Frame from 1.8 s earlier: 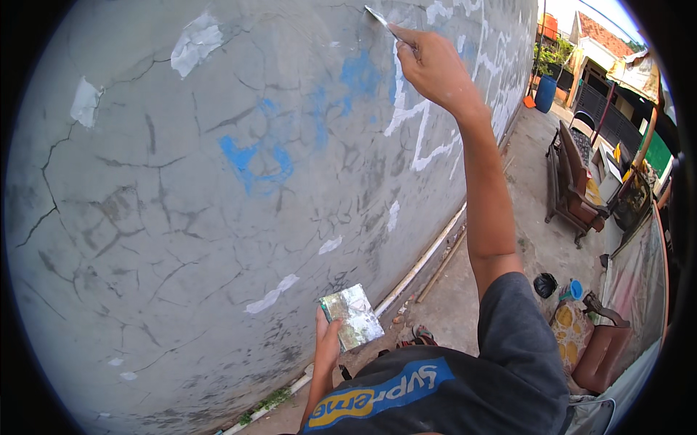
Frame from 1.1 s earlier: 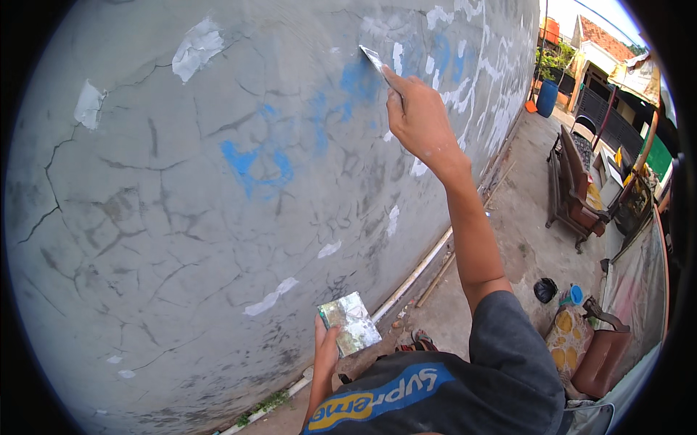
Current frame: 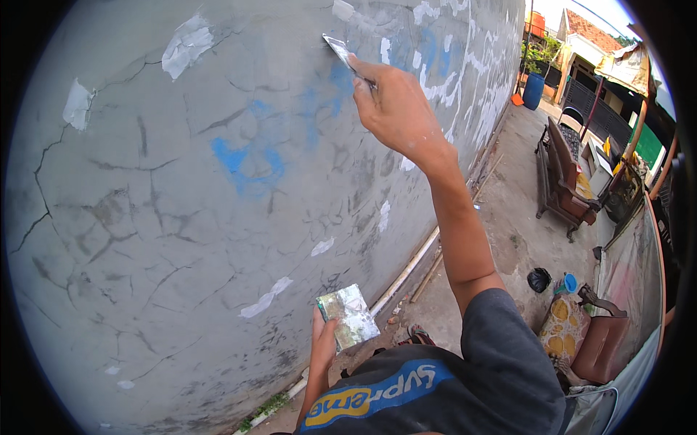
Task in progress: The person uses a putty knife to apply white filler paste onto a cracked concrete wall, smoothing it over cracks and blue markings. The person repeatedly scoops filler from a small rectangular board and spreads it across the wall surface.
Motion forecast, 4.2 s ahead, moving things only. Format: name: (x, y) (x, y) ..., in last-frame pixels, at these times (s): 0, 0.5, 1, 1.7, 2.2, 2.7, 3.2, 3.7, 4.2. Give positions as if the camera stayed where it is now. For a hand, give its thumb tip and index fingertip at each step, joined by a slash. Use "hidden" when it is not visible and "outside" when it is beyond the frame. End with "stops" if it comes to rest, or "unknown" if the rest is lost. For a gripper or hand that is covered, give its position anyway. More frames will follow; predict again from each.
putty knife with wooden handle: (346, 58) (353, 40) (361, 42) (345, 18) (337, 21) (319, 48) (325, 45) (318, 53) (315, 49)
right hand: (361, 79)/(356, 53) (367, 60)/(359, 37) (376, 64)/(368, 41) (354, 39)/(349, 18) (348, 47)/(337, 24) (325, 84)/(318, 54) (343, 76)/(328, 50) (332, 91)/(322, 62) (334, 70)/(318, 49)

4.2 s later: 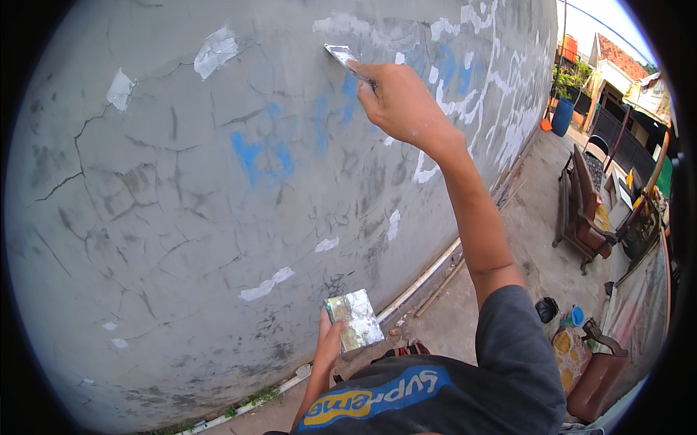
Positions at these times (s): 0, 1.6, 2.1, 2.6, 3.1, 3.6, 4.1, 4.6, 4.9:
putty knife with wooden handle: (348, 62) (332, 47) (357, 37) (363, 36) (376, 250) (412, 304) (457, 321) (478, 314) (472, 325)
small rectangular filler board: (354, 321) (356, 323) (353, 322) (353, 323) (345, 325) (393, 332) (423, 345) (430, 340) (439, 335)
left hand: (340, 322)/(334, 303) (343, 325)/(337, 306) (340, 324)/(334, 306) (339, 325)/(333, 307) (334, 331)/(327, 315) (382, 332)/(381, 316) (421, 351)/(411, 332) (425, 345)/(409, 328) (434, 339)/(421, 323)
right hand: (365, 84)/(352, 63) (344, 82)/(334, 51) (366, 69)/(356, 42) (370, 71)/(363, 46) (391, 260)/(372, 244) (427, 309)/(414, 299) (467, 326)/(460, 318) (486, 320)/(481, 312) (483, 328)/(480, 320)

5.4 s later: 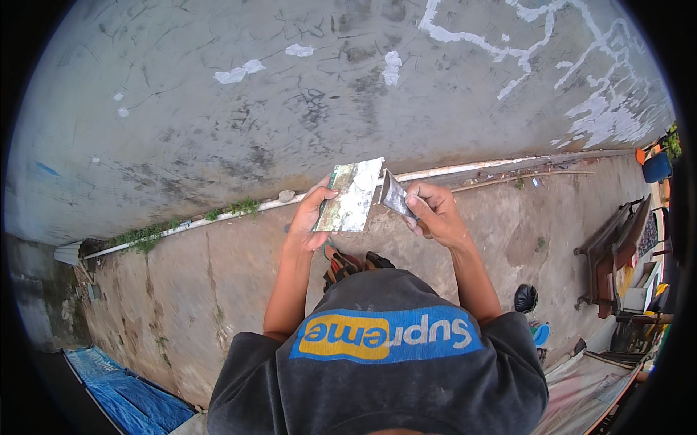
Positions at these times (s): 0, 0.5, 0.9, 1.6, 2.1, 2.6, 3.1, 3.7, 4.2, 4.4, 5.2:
putty knife with wooden handle: (401, 202) (424, 211) (430, 185) (397, 212) (408, 213) (436, 167) (407, 82) (402, 65) (408, 66) (396, 70) (421, 66)
small rectangular filler board: (348, 196) (342, 195) (360, 203) (361, 205) (345, 206) (319, 208) (302, 165) (307, 154) (310, 152) (310, 156) (312, 159)
left hand: (331, 189)/(347, 169) (326, 189)/(330, 166) (350, 191)/(342, 167) (353, 193)/(345, 176) (333, 200)/(335, 185) (309, 207)/(308, 194) (294, 160)/(299, 152) (301, 147)/(309, 143) (306, 145)/(315, 142) (306, 148)/(314, 145) (309, 151)/(318, 148)
right hand: (407, 196)/(406, 212) (433, 215)/(434, 214) (438, 182)/(438, 181) (414, 205)/(414, 208) (416, 208)/(415, 215) (438, 169)/(434, 159) (400, 90)/(408, 83) (390, 79)/(402, 66) (403, 80)/(410, 67) (396, 84)/(402, 70) (412, 77)/(421, 67)

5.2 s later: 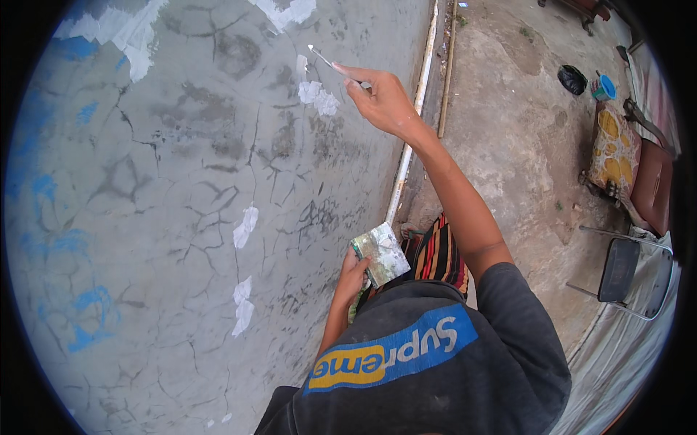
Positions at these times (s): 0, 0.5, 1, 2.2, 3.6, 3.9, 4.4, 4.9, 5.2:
putty knife with wooden handle: (335, 67) (332, 63) (318, 79) (317, 48) (314, 51) (299, 56) (311, 77) (315, 67) (318, 64)
small rectangular filler board: (380, 254) (382, 252) (387, 251) (382, 250) (391, 242) (386, 245) stops
left hand: (370, 255)/(368, 240) (372, 255)/(369, 239) (377, 252)/(375, 236) (373, 250)/(370, 235) (381, 242)/(381, 226) (378, 244)/(376, 228) stops
right hand: (348, 88)/(336, 67) (345, 82)/(333, 66) (334, 97)/(322, 76) (328, 67)/(317, 49) (324, 75)/(315, 55) (321, 74)/(308, 56) (336, 86)/(319, 69) (338, 77)/(322, 60) (333, 87)/(321, 70)

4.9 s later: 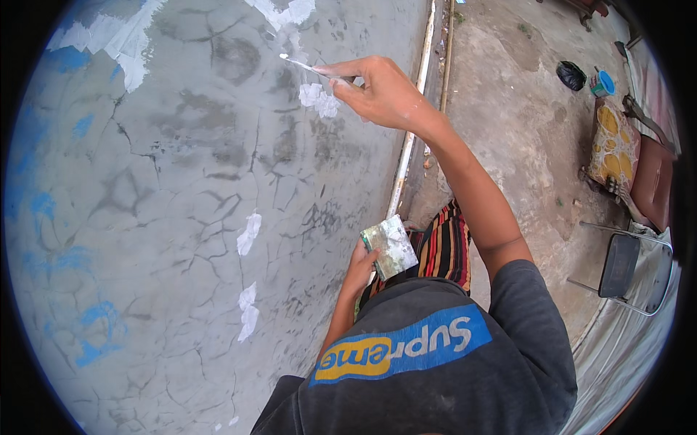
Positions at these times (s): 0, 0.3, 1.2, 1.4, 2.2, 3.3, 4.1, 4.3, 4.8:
putty knife with wooden handle: (315, 71) (317, 67) (333, 72) (324, 44) (369, 181) (504, 257) (525, 205) (531, 208) (526, 228)
small rectangular filler board: (389, 247) (387, 248) (388, 245) (383, 249) (371, 245) (438, 270) (465, 278) (462, 270) (460, 274)
left hand: (379, 247)/(376, 231) (378, 249)/(376, 233) (377, 249)/(375, 232) (374, 252)/(371, 236) (353, 249)/(349, 225) (423, 278)/(417, 245) (447, 282)/(450, 255) (446, 272)/(449, 251) (443, 270)/(453, 251)
right hand: (339, 81)/(322, 63) (334, 91)/(320, 73) (349, 90)/(334, 72) (341, 62)/(326, 46) (385, 189)/(366, 171) (533, 249)/(513, 263) (539, 229)/(528, 197) (536, 229)/(531, 218) (541, 208)/(538, 218)

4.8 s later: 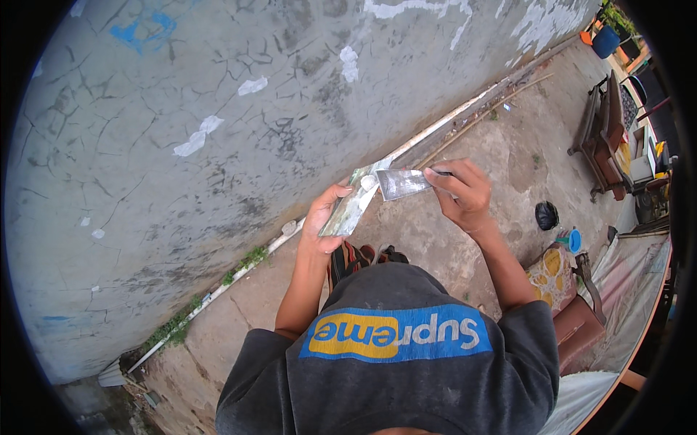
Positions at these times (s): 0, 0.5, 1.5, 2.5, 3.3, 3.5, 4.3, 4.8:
putty knife with wooden handle: (416, 181) (442, 174) (415, 204) (401, 208) (389, 213) (391, 163) (301, 18) (293, 6)
small rectangular filler board: (354, 199) (356, 204) (361, 212) (354, 216) (345, 207) (330, 211) (288, 208) (274, 205)
left hand: (345, 184)/(359, 180) (341, 189)/(345, 168) (351, 195)/(358, 188) (349, 201)/(358, 202) (333, 198)/(336, 190) (317, 208)/(316, 198) (277, 209)/(284, 205) (263, 204)/(269, 201)
right hand: (435, 180)/(427, 171) (454, 183)/(458, 186) (423, 205)/(433, 215) (412, 211)/(417, 211) (397, 213)/(395, 217) (400, 172)/(386, 163) (301, 33)/(305, 16) (291, 27)/(294, 5)

